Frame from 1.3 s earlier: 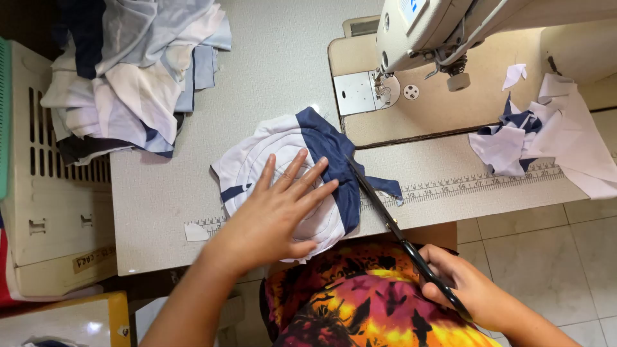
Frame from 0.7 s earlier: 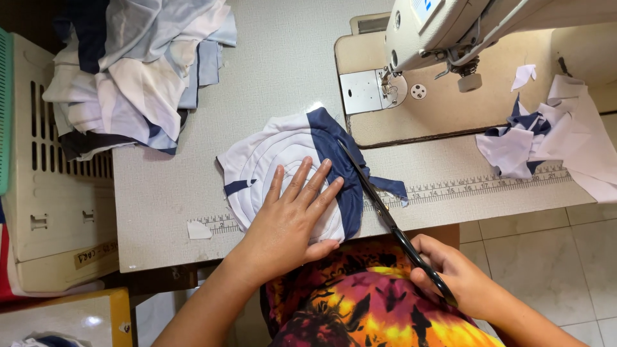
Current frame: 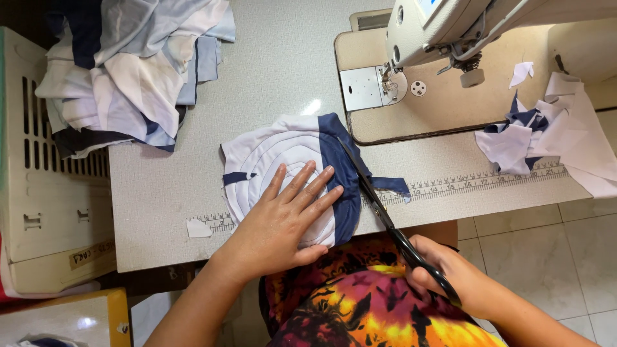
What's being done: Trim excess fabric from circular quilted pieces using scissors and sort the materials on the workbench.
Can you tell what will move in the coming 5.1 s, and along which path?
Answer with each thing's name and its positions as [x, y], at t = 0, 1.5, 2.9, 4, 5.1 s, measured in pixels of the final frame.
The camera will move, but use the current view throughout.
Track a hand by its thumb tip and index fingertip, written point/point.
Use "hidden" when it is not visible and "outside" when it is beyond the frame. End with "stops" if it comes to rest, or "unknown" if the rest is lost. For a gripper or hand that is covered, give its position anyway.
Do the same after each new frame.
black scissors: [389, 224] [380, 211] [378, 214] [379, 224] [447, 207]
round white and navy quilted piece: [292, 182] [293, 187] [286, 179] [280, 174] [284, 169]
left hand: [327, 251]/[341, 190] [327, 219]/[301, 149] [331, 196]/[306, 140] [319, 202]/[310, 143] [242, 127]/[257, 118]
right hand: [411, 267]/[417, 274] [400, 255]/[406, 262] [400, 258]/[398, 262] [395, 270]/[399, 271] [499, 273]/[454, 261]

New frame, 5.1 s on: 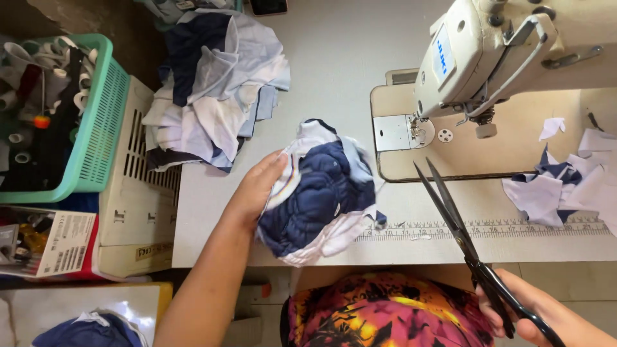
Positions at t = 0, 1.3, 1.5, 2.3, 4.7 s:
black scissors: [468, 247] [445, 249] [446, 249] [440, 253] hidden
round white and navy quilted piece: [316, 195] [316, 196] [318, 196] [281, 152] [323, 174]
left hand: [286, 156]/[299, 151] [283, 126]/[295, 112] [296, 179]/[269, 174] [275, 116]/[277, 107] [317, 197]/[304, 160]
right hand: [517, 317]/[474, 303] [477, 318]/[462, 291] [477, 316]/[461, 291] [474, 323]/[458, 298] unknown

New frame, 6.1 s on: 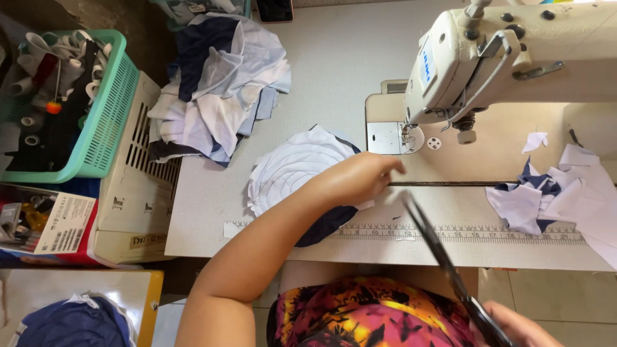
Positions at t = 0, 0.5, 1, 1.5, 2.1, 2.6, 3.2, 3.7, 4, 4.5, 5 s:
black scissors: [451, 272] [438, 282] [412, 284] [404, 260] [402, 260] [406, 265] [416, 276] [410, 271] [411, 272] [409, 265] [413, 268]
round white and navy quilted piece: [307, 183] [312, 185] [314, 188] [319, 205] [324, 217] [323, 217] [323, 212] [328, 216] [329, 216] [335, 222] [332, 217]
left hand: [369, 180]/[392, 176] [366, 197]/[360, 194] [346, 228]/[348, 213] [362, 231]/[372, 209] [367, 243]/[383, 223] [367, 243]/[382, 228] [359, 248]/[374, 236] [362, 257]/[378, 250] [362, 258]/[378, 249] [364, 267]/[381, 267] [352, 260]/[367, 257]
right hand: [487, 339]/[486, 302] outside/[457, 340] [463, 340]/[420, 316] [432, 304]/[414, 309] [422, 311]/[411, 302] [417, 299]/[427, 313] [446, 329]/[441, 333] [428, 317]/[432, 325] [423, 320]/[430, 328] [435, 313]/[430, 326] [432, 319]/[438, 327]

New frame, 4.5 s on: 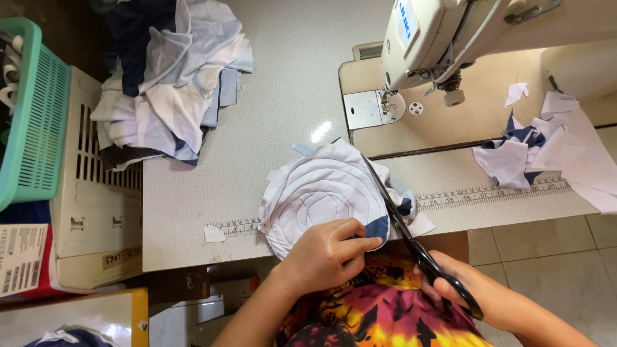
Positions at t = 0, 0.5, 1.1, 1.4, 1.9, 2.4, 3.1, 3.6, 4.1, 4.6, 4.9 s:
black scissors: [406, 234] [410, 236] [402, 221] [401, 213] [391, 218] [375, 211] [377, 211] [374, 204] [377, 200] stops
round white and navy quilted piece: [324, 202] [320, 198] [322, 200] [308, 183] [293, 180] [285, 189] stops
left hand: [361, 245]/[379, 242] [348, 240]/[364, 234] [343, 243]/[355, 242] [321, 224]/[333, 222] [337, 195]/[337, 161] [329, 202]/[335, 172] [326, 206]/[325, 171] [326, 204]/[335, 174] [325, 204]/[334, 175] [325, 206]/[334, 176] [325, 204]/[330, 171]
right hand: [439, 280]/[434, 291] [435, 283]/[440, 289] [439, 268]/[425, 273] [426, 254]/[429, 259] [432, 260]/[413, 268] [406, 246]/[396, 257] [416, 250]/[401, 262] [409, 243]/[399, 252] [403, 238]/[410, 243] [406, 244]/[419, 249] [412, 236]/[415, 248]

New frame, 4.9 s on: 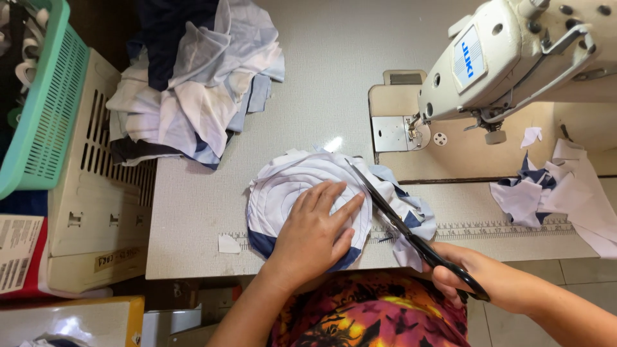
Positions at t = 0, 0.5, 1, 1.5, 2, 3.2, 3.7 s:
black scissors: [402, 227] [390, 215] [393, 212] [403, 236] [394, 234] [393, 250] [422, 254]
round white and navy quilted piece: [309, 211] [306, 210] [305, 209] [305, 219] [304, 218] [297, 208] [272, 193]
left hand: [351, 229]/[360, 196] [349, 228]/[357, 190] [349, 227]/[354, 189] [343, 247]/[358, 212] [360, 256]/[357, 210] [326, 261]/[346, 227] [297, 238]/[311, 203]
right hand: [438, 270]/[434, 280] [416, 263]/[411, 261] [411, 252]/[431, 256] [425, 284]/[437, 285] [416, 279]/[418, 280] [428, 302]/[422, 302] [482, 303]/[429, 285]

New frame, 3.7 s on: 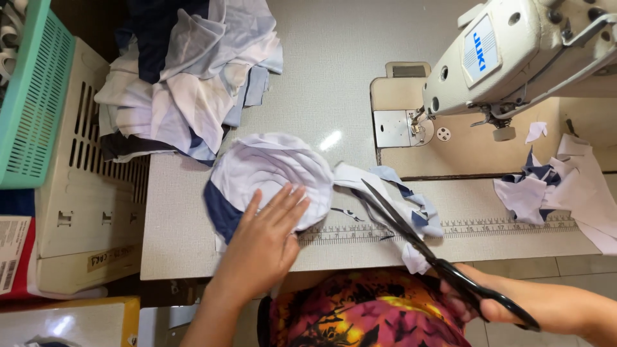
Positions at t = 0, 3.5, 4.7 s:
black scissors: [424, 252] [407, 219] [392, 247]
round white and navy quilted piece: [270, 189] [282, 192] [303, 215]
left hand: [296, 236]/[311, 199] [339, 229]/[323, 211] [356, 254]/[347, 255]
right hand: [488, 303]/[431, 282] [430, 266]/[430, 261] [421, 291]/[405, 297]

